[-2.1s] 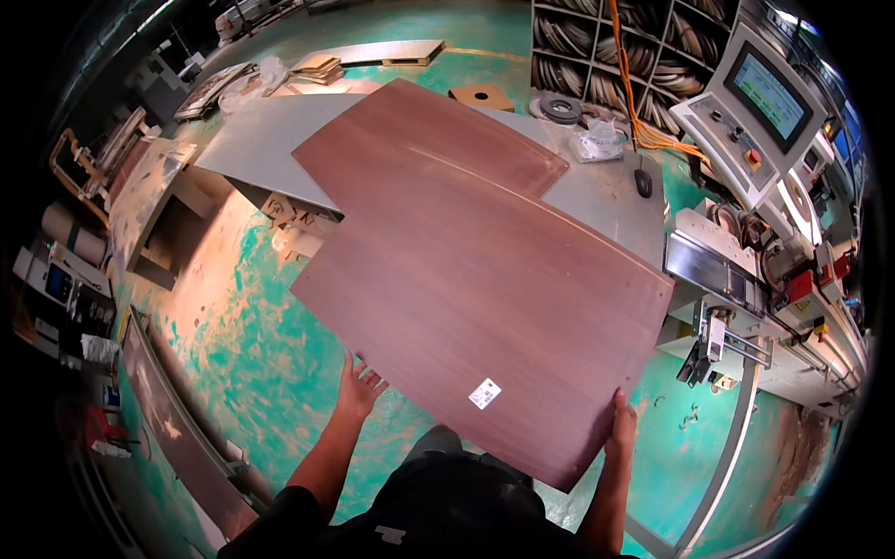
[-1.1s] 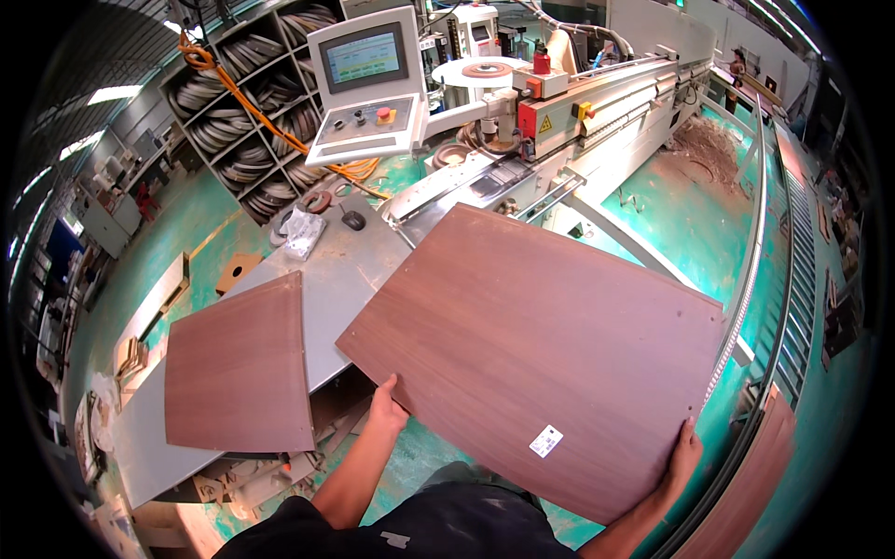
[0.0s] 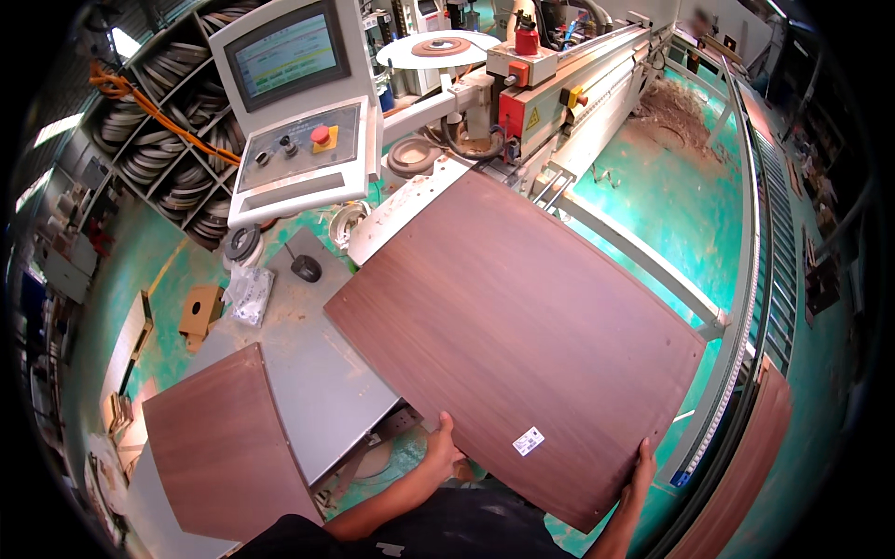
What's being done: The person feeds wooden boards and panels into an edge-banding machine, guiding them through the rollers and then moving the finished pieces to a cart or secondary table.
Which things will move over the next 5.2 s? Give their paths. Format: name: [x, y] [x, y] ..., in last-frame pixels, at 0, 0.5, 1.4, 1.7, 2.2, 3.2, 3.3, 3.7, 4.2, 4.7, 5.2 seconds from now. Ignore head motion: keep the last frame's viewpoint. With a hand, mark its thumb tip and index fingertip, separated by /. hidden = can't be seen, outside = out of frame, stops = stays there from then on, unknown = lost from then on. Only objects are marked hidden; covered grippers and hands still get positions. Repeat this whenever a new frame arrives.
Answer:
wide brown wooden panel with white label: [520, 328] [554, 285] [687, 93] stops
wide plain brown wooden panel: [221, 450] [221, 450] [221, 450] [231, 463] [286, 496] [520, 458] [535, 443] [516, 406] [485, 376] [498, 347] [519, 321]
left hand: [446, 410]/[461, 420] [495, 354]/[506, 367] [336, 543]/[340, 537] [297, 520]/[308, 510] outside/[358, 547] [378, 522]/[401, 507] [383, 500]/[404, 486] [373, 437]/[386, 428] [388, 433]/[413, 435] [398, 410]/[421, 420] [426, 388]/[444, 400]
right hand: [649, 439]/[644, 437] [678, 379]/[668, 381] [664, 375]/[649, 380] [438, 449]/[436, 454] [407, 458]/[416, 449] [725, 474]/[705, 486] [721, 480]/[701, 487] [660, 492]/[644, 490] [624, 489]/[612, 482] [623, 474]/[616, 470] [647, 445]/[637, 446]

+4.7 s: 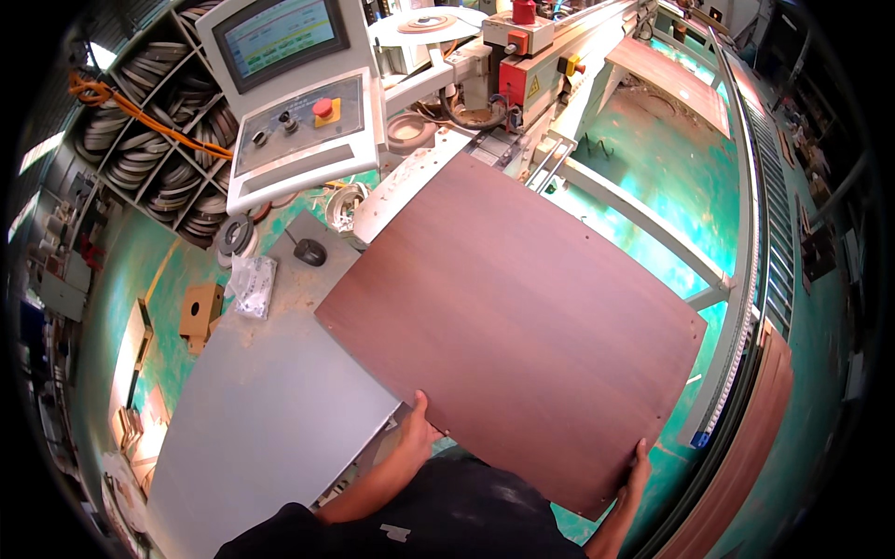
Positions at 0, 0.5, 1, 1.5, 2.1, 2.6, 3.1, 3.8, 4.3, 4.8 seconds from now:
wide plain brown wooden panel: [515, 319] [540, 276] [594, 255] [594, 219] [689, 77] stops
long notched brown wooden board: hidden hidden [721, 489] [721, 489] [721, 489] [721, 489] [721, 489] [731, 446] [721, 441] [752, 427]
left hand: [419, 391]/[442, 398] [447, 365]/[464, 376] [470, 298]/[486, 310] [495, 219]/[507, 234] [571, 376]/[555, 392] [618, 442]/[603, 447] [726, 398]/[717, 410] [727, 418]/[711, 426] [730, 408]/[718, 413] [771, 440]/[759, 444]
right hand: [646, 440]/[637, 436] [667, 410]/[656, 412] [679, 356]/[669, 361] [625, 406]/[613, 418] [630, 525]/[622, 522] [709, 498]/[702, 499] [739, 488]/[737, 490] [747, 463]/[751, 467] [744, 450]/[743, 456] [768, 465]/[761, 471]

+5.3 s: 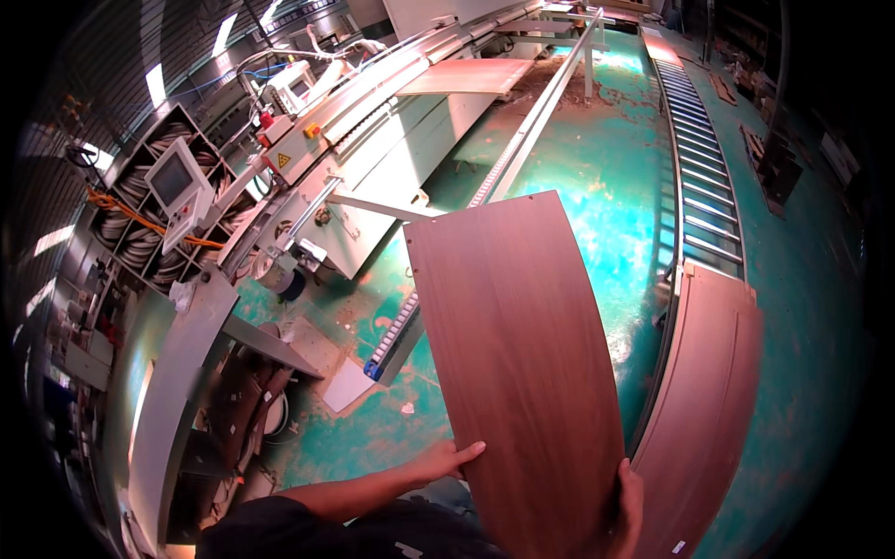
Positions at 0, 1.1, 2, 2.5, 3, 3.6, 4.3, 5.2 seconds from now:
long notched brown wooden board: [531, 412] [391, 363] [351, 302] [356, 316] [347, 300] [330, 271] [352, 261] [414, 223]
left hand: [483, 446]/[484, 460] [252, 275]/[237, 264] [274, 252]/[263, 241] [267, 254]/[259, 241] [267, 253]/[259, 241] [263, 253]/[256, 240] [276, 236]/[269, 224] [296, 194]/[290, 197]
right hand: [636, 457]/[605, 465] [359, 287]/[389, 310] [348, 249]/[373, 272] [428, 428]/[442, 458] [454, 430]/[482, 433] [400, 348]/[429, 358] [450, 349]/[475, 360] [544, 300]/[547, 301]

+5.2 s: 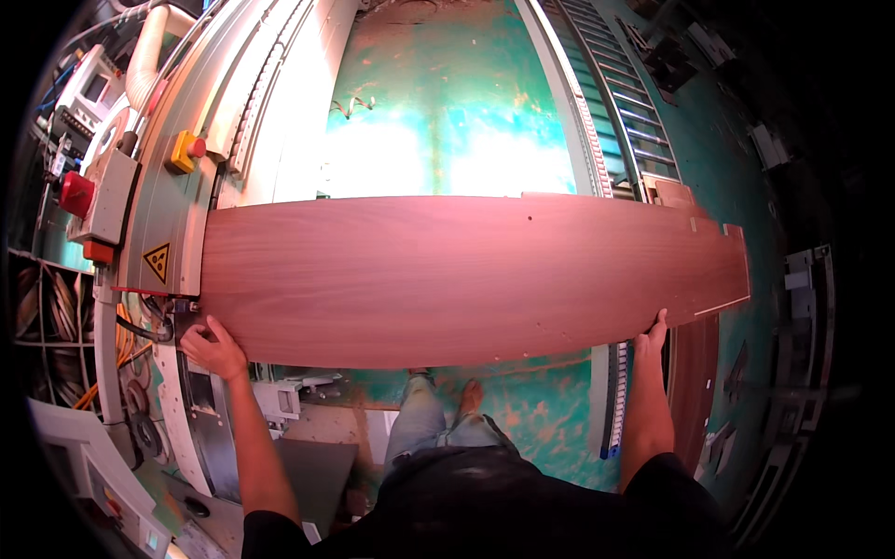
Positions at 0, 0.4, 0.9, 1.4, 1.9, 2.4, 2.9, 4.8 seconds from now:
long notched brown wooden board: [489, 277] [527, 223] [564, 43] stops
long brown wooden board: [691, 370] [691, 370] [691, 370] [691, 370] [691, 370] [691, 370] [696, 337] [690, 314]
left hand: [209, 319]/[202, 330] [275, 311]/[269, 324] [399, 340]/[391, 345] [595, 385]/[572, 362] [581, 386]/[562, 366] [614, 350]/[617, 328] [661, 347]/[654, 351] [715, 370]/[702, 376]
right hand: [666, 307]/[652, 298] [645, 261]/[635, 260] [635, 352]/[629, 350] [585, 481]/[582, 479] [607, 466]/[602, 463] [665, 426]/[661, 423] [685, 377]/[682, 379] [697, 370]/[683, 380]

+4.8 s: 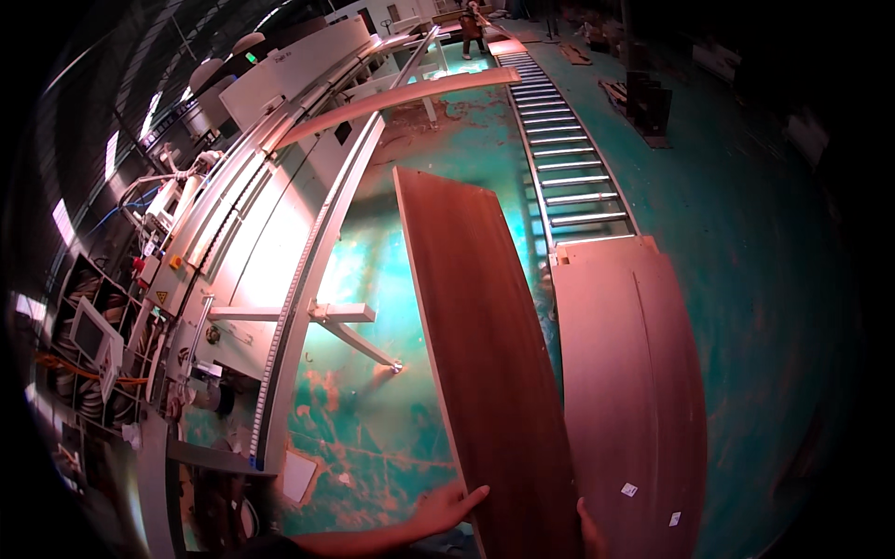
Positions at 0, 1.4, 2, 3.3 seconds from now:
long brown wooden board: [496, 405] [248, 414] [230, 427] [231, 416]
left hand: [488, 492]/[481, 497] [248, 457]/[272, 480] [195, 435]/[213, 433] [193, 422]/[207, 429]
right hand: [585, 498]/[568, 510] [338, 396]/[375, 393] [284, 403]/[324, 382] [367, 529]/[407, 531]

